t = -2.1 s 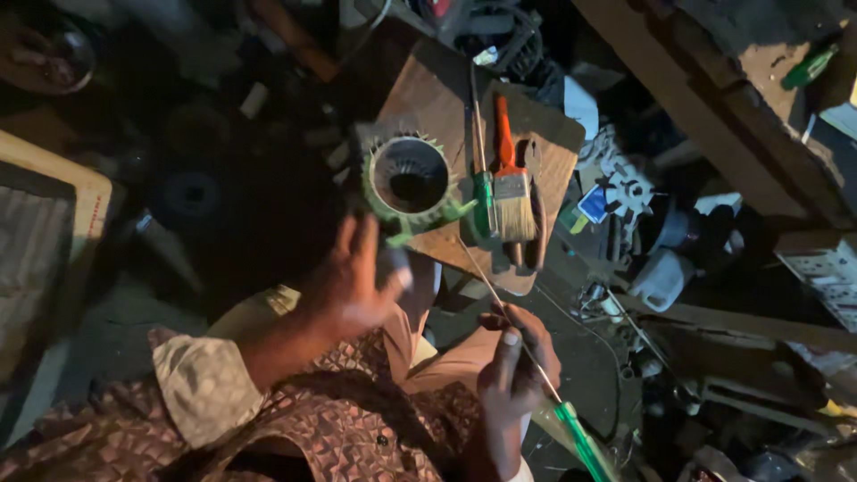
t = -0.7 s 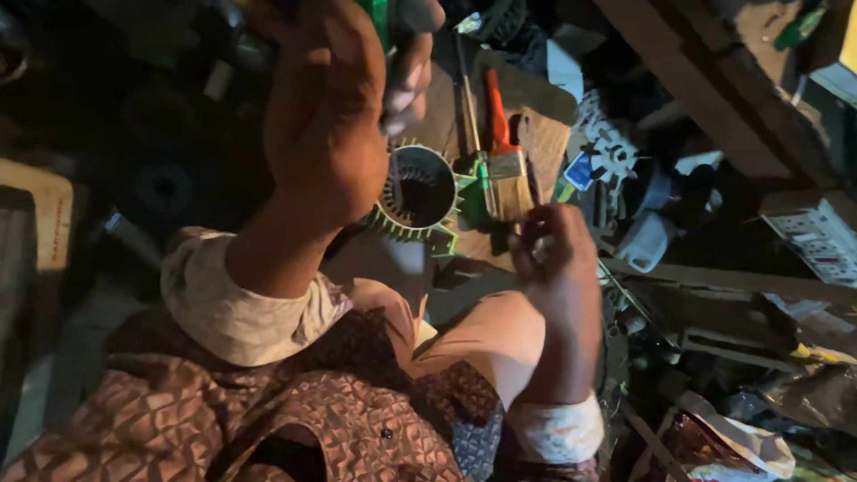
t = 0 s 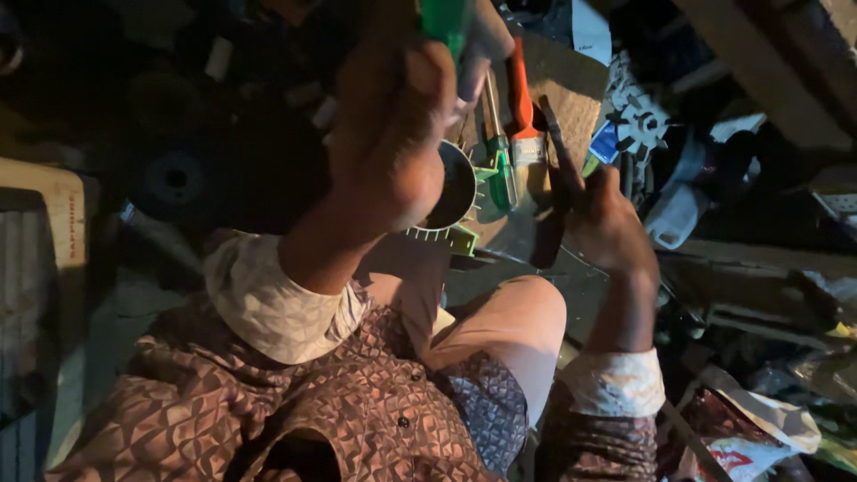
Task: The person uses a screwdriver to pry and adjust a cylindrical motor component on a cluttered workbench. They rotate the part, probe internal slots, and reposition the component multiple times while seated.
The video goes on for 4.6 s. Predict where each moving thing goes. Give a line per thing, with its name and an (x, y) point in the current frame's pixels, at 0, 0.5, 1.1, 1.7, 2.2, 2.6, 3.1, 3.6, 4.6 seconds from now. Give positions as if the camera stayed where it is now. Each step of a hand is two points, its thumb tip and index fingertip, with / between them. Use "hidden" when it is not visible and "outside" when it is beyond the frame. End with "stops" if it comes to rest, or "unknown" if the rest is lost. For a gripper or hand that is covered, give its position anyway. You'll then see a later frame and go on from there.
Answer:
long green-handled screwdriver: (443, 29) (524, 85) (551, 136) (510, 76) (481, 67) (327, 94) (350, 103) (348, 104) (410, 121)
pliers: (562, 163) (665, 179) (741, 196) (778, 218) (811, 237) (551, 172) stops
left hand: (411, 51)/(475, 56) (519, 135)/(530, 105) (560, 170)/(572, 130) (539, 140)/(549, 91) (486, 104)/(505, 68) (270, 30)/outside (264, 22)/(326, 6) (276, 32)/(328, 6) (338, 73)/(386, 56)
right hand: (570, 205)/(596, 184) (614, 253)/(634, 215) (669, 310)/(744, 238) (759, 344)/(851, 280) (702, 339)/(795, 253) (546, 205)/(585, 169) (471, 206)/(473, 174) (443, 230)/(450, 204) (518, 266)/(515, 253)

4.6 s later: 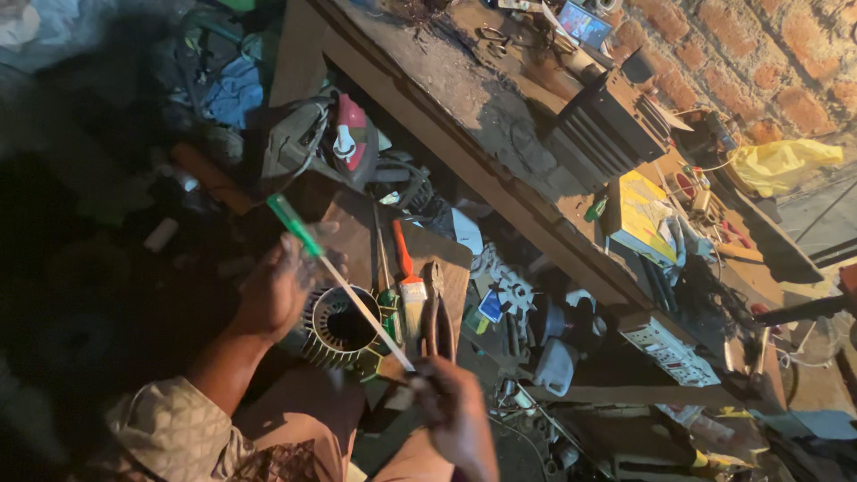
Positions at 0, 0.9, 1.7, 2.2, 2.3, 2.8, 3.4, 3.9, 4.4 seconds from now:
long green-handled screwdriver: (335, 274) (594, 326) (503, 399) (503, 401) (503, 402) (546, 412) (492, 385) (487, 378) (481, 378)
left hand: (287, 242)/(321, 234) (340, 303)/(324, 264) (395, 361)/(395, 361) (380, 349)/(386, 349) (376, 348)/(384, 347) (341, 290)/(336, 296) (359, 332)/(364, 329) (361, 329)/(363, 327) (359, 327)/(355, 329)
right hand: (417, 386)/(414, 376) (466, 412)/(452, 400) (423, 366)/(415, 361) (452, 377)/(441, 364) (453, 379)/(442, 366) (504, 387)/(495, 373) (444, 365)/(433, 355) (447, 359)/(434, 351) (435, 359)/(423, 350)

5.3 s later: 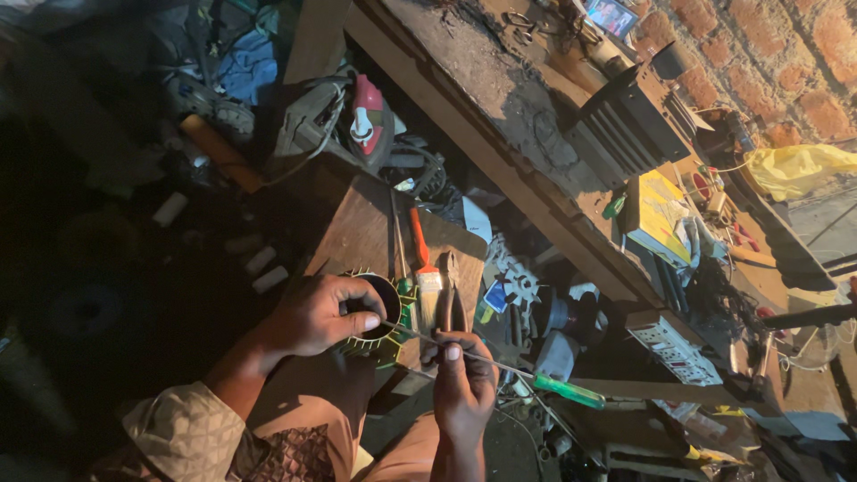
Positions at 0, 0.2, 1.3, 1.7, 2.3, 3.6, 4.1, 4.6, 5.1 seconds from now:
long green-handled screwdriver: (494, 363) (495, 364) (512, 387) (516, 396) (524, 403) (519, 412) (516, 404) (515, 399) (507, 391)
finned cylindrical motor housing: (371, 311) (371, 311) (371, 311) (368, 322) (369, 322) (393, 305) (398, 297) (386, 288) (376, 287)
left hand: (376, 322)/(378, 321) (377, 321)/(373, 320) (341, 273)/(329, 263) (315, 342)/(332, 245) (338, 333)/(358, 249) (400, 311)/(382, 269) (373, 316)/(378, 254) (369, 335)/(337, 224) (370, 330)/(352, 242)
right hand: (452, 345)/(438, 337) (454, 346)/(439, 338) (470, 360)/(456, 350) (481, 373)/(464, 366) (486, 380)/(471, 369) (485, 388)/(471, 377) (481, 380)/(467, 370) (477, 369)/(462, 361) (464, 358)/(450, 350)

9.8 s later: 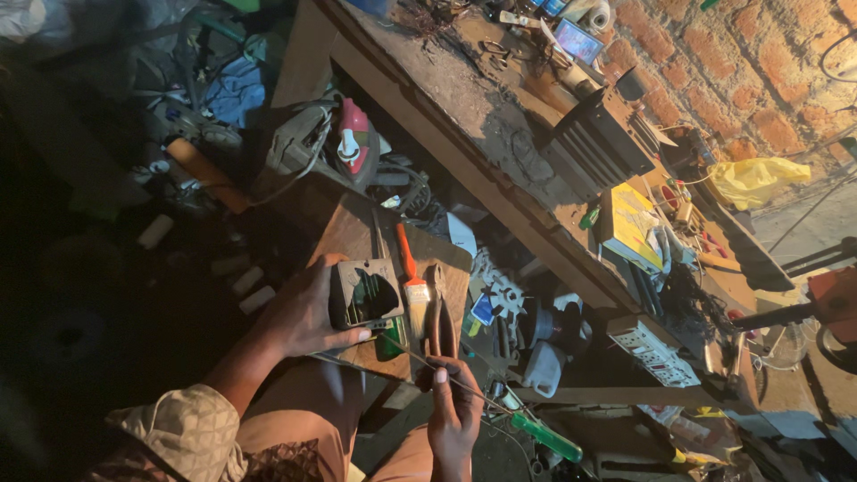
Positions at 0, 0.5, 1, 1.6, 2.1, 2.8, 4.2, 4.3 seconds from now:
long green-handled screwdriver: (485, 398) (483, 398) (480, 400) (475, 402) (476, 405) (476, 406) (486, 412) (490, 416)
left hand: (364, 334)/(344, 261) (364, 335)/(342, 259) (365, 335)/(344, 260) (361, 333)/(340, 260) (361, 337)/(338, 260) (360, 334)/(338, 263) (384, 353)/(359, 289) (397, 370)/(388, 322)
right hand: (440, 369)/(428, 363) (439, 368)/(426, 367) (438, 370)/(426, 366) (434, 375)/(424, 367) (435, 376)/(424, 369) (437, 377)/(426, 370) (441, 381)/(431, 373) (447, 386)/(436, 377)

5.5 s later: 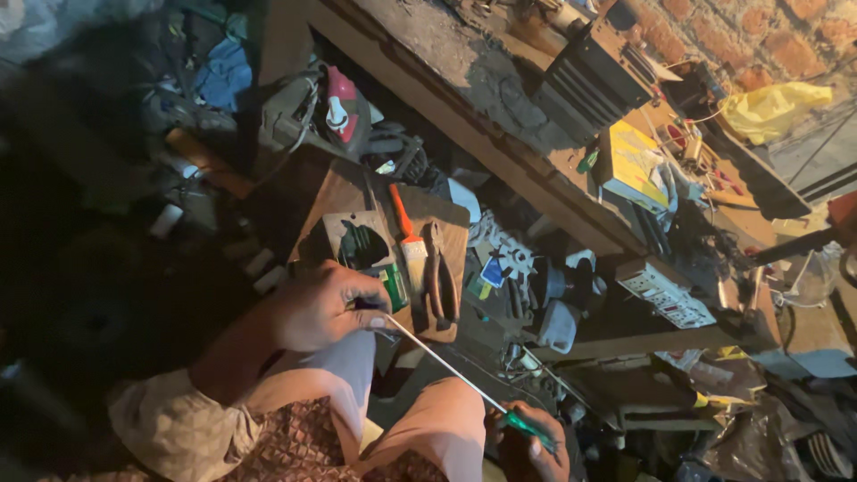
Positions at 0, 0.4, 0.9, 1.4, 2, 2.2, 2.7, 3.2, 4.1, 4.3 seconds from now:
long green-handled screwdriver: (469, 383) (444, 379) (452, 373) (441, 380) (392, 375) (379, 373) (389, 372) (390, 369) (448, 335) (448, 341)
left hand: (378, 318)/(379, 311) (367, 314)/(374, 304) (344, 270)/(345, 269) (358, 291)/(329, 196) (350, 281)/(334, 216) (348, 279)/(331, 217) (351, 276)/(330, 211) (360, 272)/(333, 207) (355, 283)/(337, 219) (350, 284)/(338, 223)
right hand: (537, 447)/(525, 410) (495, 438)/(486, 401) (482, 424)/(471, 408) (457, 423)/(449, 415) (403, 423)/(402, 392) (391, 427)/(388, 387) (393, 413)/(397, 379) (396, 408)/(397, 374) (475, 367)/(467, 358) (469, 360)/(455, 348)

